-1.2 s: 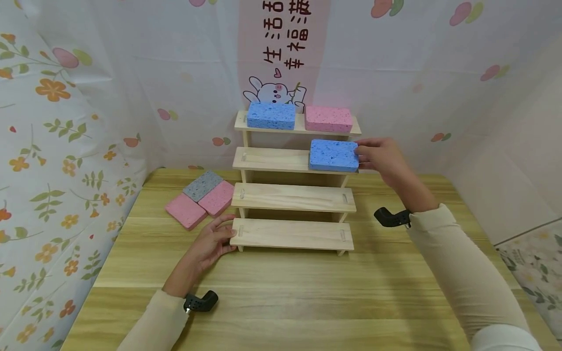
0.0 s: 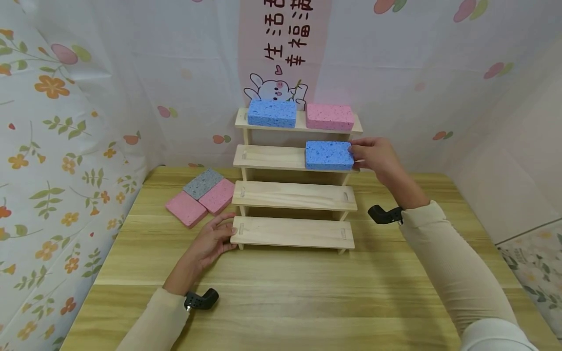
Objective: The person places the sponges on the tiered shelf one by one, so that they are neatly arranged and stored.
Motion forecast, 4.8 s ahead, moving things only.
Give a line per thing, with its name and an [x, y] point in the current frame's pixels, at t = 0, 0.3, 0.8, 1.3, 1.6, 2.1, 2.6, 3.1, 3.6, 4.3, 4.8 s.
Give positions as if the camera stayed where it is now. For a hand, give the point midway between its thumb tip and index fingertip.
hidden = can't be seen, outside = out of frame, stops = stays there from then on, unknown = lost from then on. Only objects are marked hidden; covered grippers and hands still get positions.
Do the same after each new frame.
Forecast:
left hand: [238, 222] [238, 222] [238, 222] [237, 222] [221, 217] [182, 199] [167, 191] [165, 195] [170, 200] [173, 199] [176, 201]
right hand: [353, 146] [354, 147] [357, 146] [365, 149] [368, 155] [373, 170] [374, 184] [368, 203] [360, 219] [352, 226] [352, 226]

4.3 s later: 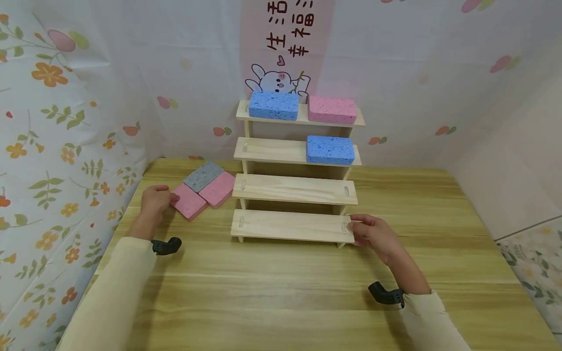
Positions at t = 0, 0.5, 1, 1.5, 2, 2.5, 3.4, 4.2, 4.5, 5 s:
dusty pink sponge: [188, 201] [189, 201] [185, 203] [180, 198] [177, 192] [173, 178] [194, 155] [228, 144] [239, 143] [255, 141]
left hand: [173, 192] [176, 194] [173, 196] [169, 186] [165, 181] [161, 166] [179, 147] [213, 136] [224, 133] [242, 131]

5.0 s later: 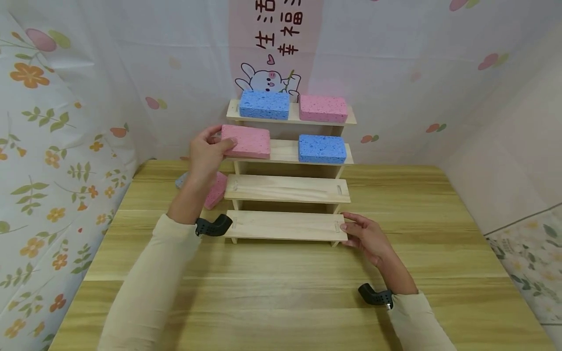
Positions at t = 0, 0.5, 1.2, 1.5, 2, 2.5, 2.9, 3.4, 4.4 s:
dusty pink sponge: [246, 141] [259, 142] [262, 144] stops
left hand: [233, 132] [246, 131] [247, 134] [245, 135] [240, 133] [219, 131] [206, 139] [199, 157] [195, 186]

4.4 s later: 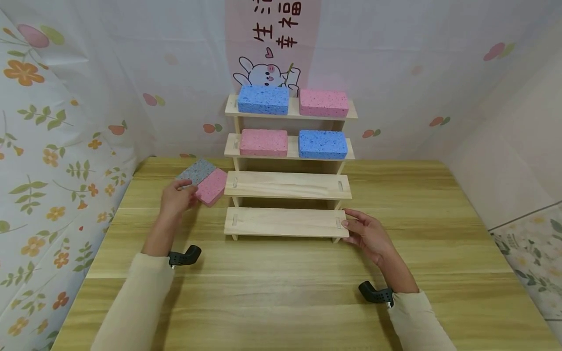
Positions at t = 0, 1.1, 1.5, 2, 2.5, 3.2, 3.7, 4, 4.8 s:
bright pink sponge: [211, 185] [210, 186] [210, 186] [209, 186] [197, 177] [191, 168] [198, 166] [203, 168] [238, 179]
left hand: [195, 184] [195, 193] [193, 192] [196, 186] [179, 177] [170, 165] [177, 161] [180, 164] [214, 171]

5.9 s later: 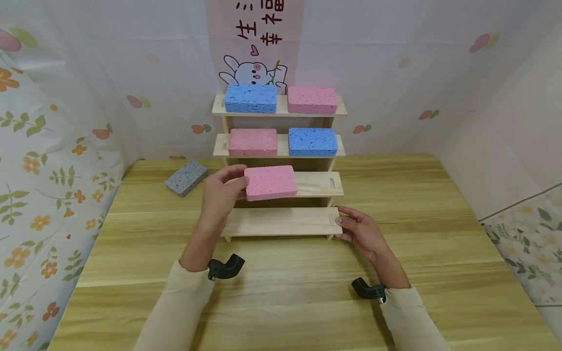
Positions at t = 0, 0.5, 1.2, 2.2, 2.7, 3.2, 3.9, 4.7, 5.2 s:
bright pink sponge: [270, 182] [286, 181] [302, 181] [311, 179] stops
left hand: [249, 172] [265, 170] [284, 171] [292, 167] [290, 169] [280, 168] [245, 168] [200, 162] [184, 167]

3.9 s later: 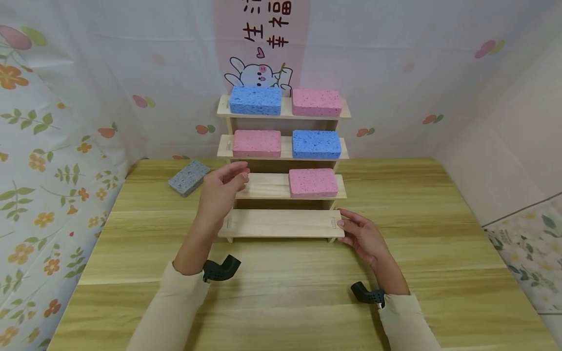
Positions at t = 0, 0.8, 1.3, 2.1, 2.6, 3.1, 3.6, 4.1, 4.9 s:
gray sponge: [190, 177] [190, 177] [190, 177] [190, 177] [188, 176] [189, 174] [188, 173] [183, 168] [183, 163]
left hand: [249, 169] [204, 162] [188, 167] [171, 178] [170, 186] [170, 182] [172, 176] [166, 171] [155, 167]

